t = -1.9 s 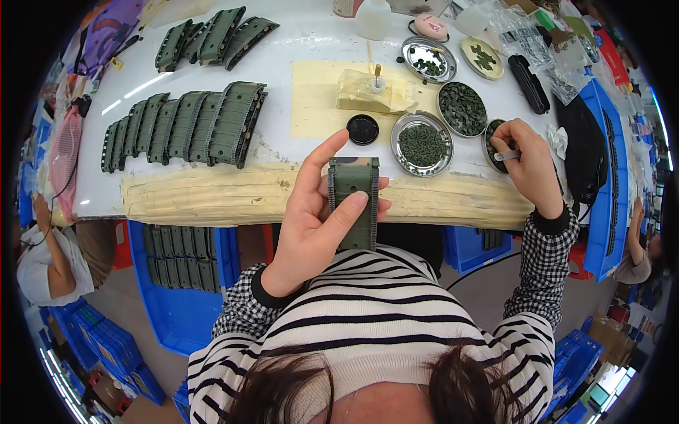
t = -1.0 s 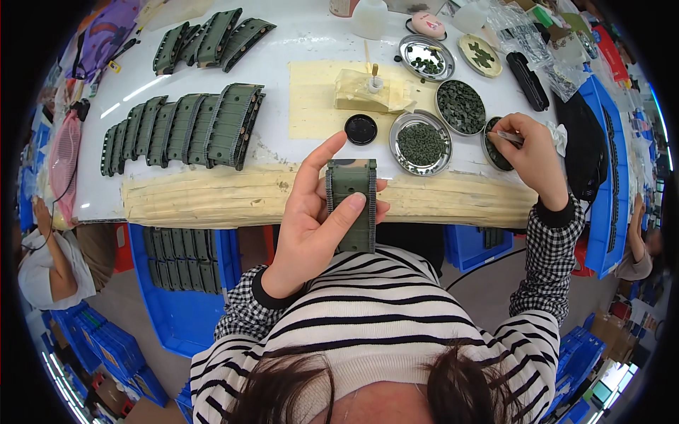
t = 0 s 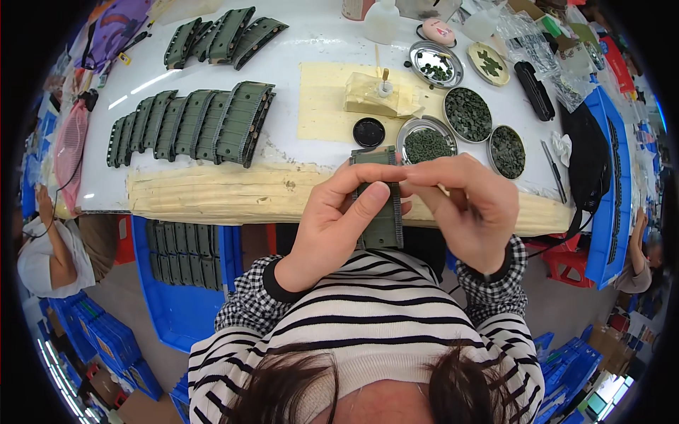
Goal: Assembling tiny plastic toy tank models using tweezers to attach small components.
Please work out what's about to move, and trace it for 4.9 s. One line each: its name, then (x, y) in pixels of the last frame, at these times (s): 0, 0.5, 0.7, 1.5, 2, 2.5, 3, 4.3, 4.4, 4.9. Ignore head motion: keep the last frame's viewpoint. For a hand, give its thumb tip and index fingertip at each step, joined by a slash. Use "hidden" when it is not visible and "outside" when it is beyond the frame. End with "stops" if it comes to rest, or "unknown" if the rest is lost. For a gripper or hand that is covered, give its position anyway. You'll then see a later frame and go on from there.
green toy tank hull: (378, 201) (357, 196) (352, 194) (348, 189) (351, 193) (359, 201) (363, 200) (358, 195) (359, 193) (352, 189)
metal tweezers: (487, 189) (385, 252) (431, 231) (409, 245) (426, 243) (410, 245) (411, 256) (421, 251) (415, 252) (445, 237)
left hand: (378, 186)/(400, 176) (352, 161)/(369, 164) (351, 161)/(365, 171) (356, 171)/(365, 180) (360, 178)/(357, 136) (369, 206)/(364, 143) (369, 210)/(362, 141) (364, 207)/(358, 153) (364, 205)/(357, 150) (354, 197)/(355, 140)
right hand: (421, 183)/(419, 168) (388, 189)/(371, 163) (384, 185)/(378, 157) (381, 188)/(380, 168) (389, 187)/(396, 176) (390, 189)/(388, 169) (388, 200)/(383, 174) (393, 198)/(398, 170) (394, 199)/(397, 170) (389, 199)/(397, 149)

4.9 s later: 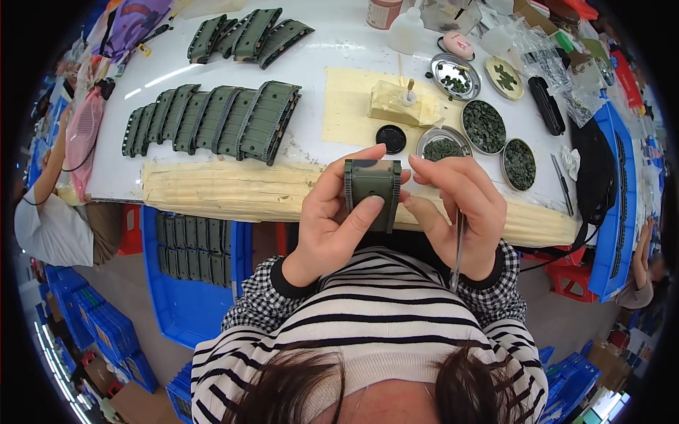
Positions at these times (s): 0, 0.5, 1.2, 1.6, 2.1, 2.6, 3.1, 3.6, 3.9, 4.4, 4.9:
green toy tank hull: (372, 193) (372, 209) (369, 208) (374, 214) (364, 202) (360, 209) (362, 213) (363, 213) (365, 198) (360, 191) (361, 193)
metal tweezers: (459, 242) (455, 234) (415, 272) (448, 260) (433, 109) (456, 114) (482, 158) (483, 157) (490, 126) (493, 190) (477, 179)
thin glue applicator needle: (411, 87) (411, 87) (411, 87) (411, 87) (408, 83) (417, 85) (400, 140) (401, 139) (432, 90) (408, 151) (397, 151)
left hand: (375, 200)/(377, 146) (329, 179)/(386, 157) (352, 200)/(390, 160) (344, 189)/(389, 154) (345, 160)/(377, 157) (340, 162)/(377, 157) (344, 163)/(386, 158) (342, 162)/(384, 157) (330, 159)/(375, 137) (382, 208)/(351, 135) (385, 210)/(356, 136)
right hand: (407, 204)/(418, 156) (399, 209)/(405, 163) (388, 223)/(379, 199) (392, 210)/(393, 178) (414, 92)/(415, 78) (434, 83)/(437, 76) (419, 125)/(407, 126) (422, 124)/(411, 123) (443, 90)/(447, 84) (434, 133)/(429, 123) (414, 139)/(407, 137)

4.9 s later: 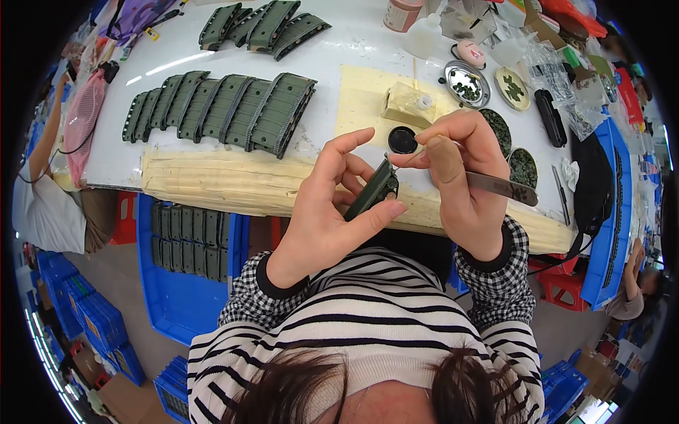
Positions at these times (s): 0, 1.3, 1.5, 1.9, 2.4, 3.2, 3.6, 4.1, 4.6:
green toy tank hull: (373, 192) (201, 120) (226, 86) (247, 92) (247, 98) stops
green toy tank hull: (273, 24) (273, 24) (273, 24) (273, 24) (276, 18) (323, 164) (356, 182) (385, 184) (389, 189)
metal tweezers: (490, 184) (503, 169) (502, 173) (503, 176) (516, 196) (508, 162) (500, 157) (496, 187) (482, 187)
thin glue applicator needle: (417, 153) (430, 92) stops
left hand: (396, 209)/(370, 134) (242, 118)/(212, 97) (245, 89)/(217, 69) (258, 89)/(233, 70) (275, 22)/(249, 12) (300, 153)/(323, 142) (357, 165)/(358, 130) (388, 166)/(399, 182) (381, 152)/(396, 178)
right hand: (434, 142)/(425, 139) (464, 122)/(470, 102) (463, 134)/(467, 112) (465, 138)/(468, 118) (484, 147)/(487, 129) (477, 154)/(476, 143) (474, 148)/(471, 143) (456, 176)/(445, 169) (433, 190)/(425, 171)

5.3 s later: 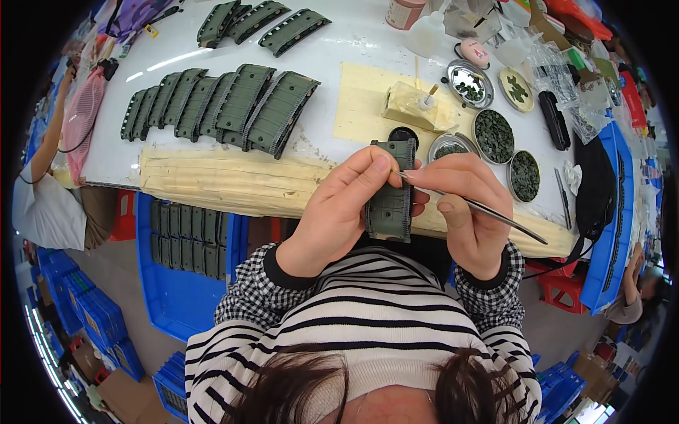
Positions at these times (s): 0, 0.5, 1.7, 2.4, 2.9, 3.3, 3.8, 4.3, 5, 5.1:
green toy tank hull: (390, 192) (388, 190) (393, 201) (394, 199) (395, 199) (350, 182) (332, 175) (330, 165) (335, 166) (335, 166)
metal tweezers: (474, 205) (475, 203) (474, 202) (475, 196) (473, 197) (482, 162) (464, 156) (483, 207) (473, 191) (472, 191)
left hand: (376, 154)/(394, 180) (378, 157)/(393, 180) (380, 155)/(384, 191) (377, 152)/(387, 189) (376, 153)/(392, 187) (356, 185)/(353, 128) (327, 176)/(332, 127) (316, 156)/(316, 124) (322, 155)/(324, 129) (323, 155)/(324, 129)
right hand: (425, 202)/(417, 175) (429, 198)/(419, 176) (430, 201)/(417, 182) (431, 195)/(421, 176) (433, 193)/(420, 175) (452, 146)/(438, 144) (428, 146)/(423, 142) (456, 195)/(433, 178) (429, 185)/(413, 169) (427, 184)/(412, 169)

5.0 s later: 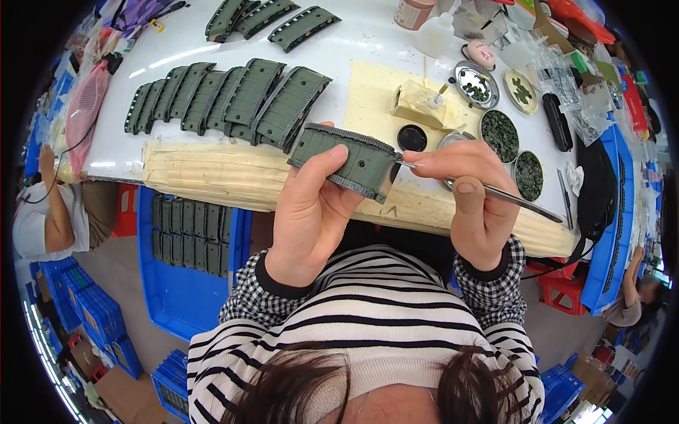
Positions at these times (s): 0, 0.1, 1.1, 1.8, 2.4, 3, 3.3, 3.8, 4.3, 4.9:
green toy tank hull: (345, 162) (345, 162) (349, 168) (356, 167) (359, 170) (357, 151) (364, 139) (354, 164) (365, 164) (405, 182)
metal tweezers: (483, 188) (482, 188) (476, 212) (481, 214) (480, 223) (513, 228) (514, 232) (520, 171) (500, 157) (495, 184)
left hand: (333, 151)/(334, 126) (334, 150)/(335, 125) (338, 156)/(341, 128) (344, 158)/(345, 123) (348, 161)/(346, 128) (306, 131)/(355, 113) (307, 121)/(376, 130) (338, 151)/(360, 120) (371, 160)/(363, 119) (408, 162)/(417, 183)
right hand: (441, 181)/(425, 166) (439, 180)/(424, 166) (436, 204)/(422, 183) (445, 206)/(432, 186) (440, 198)/(433, 185) (516, 245)/(475, 192) (516, 248)/(477, 193) (493, 155)/(483, 146) (478, 147)/(472, 142) (457, 177)/(441, 176)

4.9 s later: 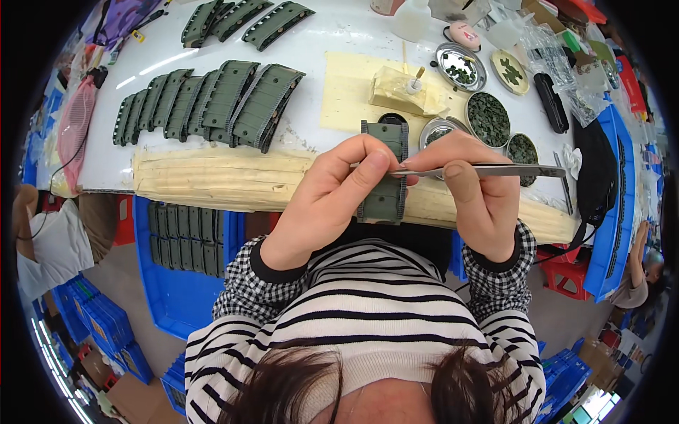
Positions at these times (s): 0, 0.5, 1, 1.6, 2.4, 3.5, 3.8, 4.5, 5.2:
green toy tank hull: (383, 174) (378, 181) (377, 182) (377, 180) (330, 174) (330, 154) (331, 153) (337, 155) (343, 158)
metal tweezers: (480, 171) (426, 253) (431, 250) (443, 242) (453, 136) (454, 210) (451, 210) (451, 214) (451, 240)
left hand: (384, 153)/(397, 174) (361, 146)/(375, 171) (364, 151)/(379, 175) (364, 155)/(381, 167) (331, 171)/(336, 132) (317, 144)/(335, 122) (319, 143)/(339, 123) (323, 147)/(342, 127) (325, 146)/(346, 118)
right hand: (437, 166)/(419, 165) (383, 243)/(386, 193) (387, 242)/(391, 192) (396, 229)/(401, 189) (418, 130)/(413, 124) (407, 200)/(394, 180) (405, 199)/(392, 180) (406, 205)/(393, 185) (403, 240)/(390, 204)

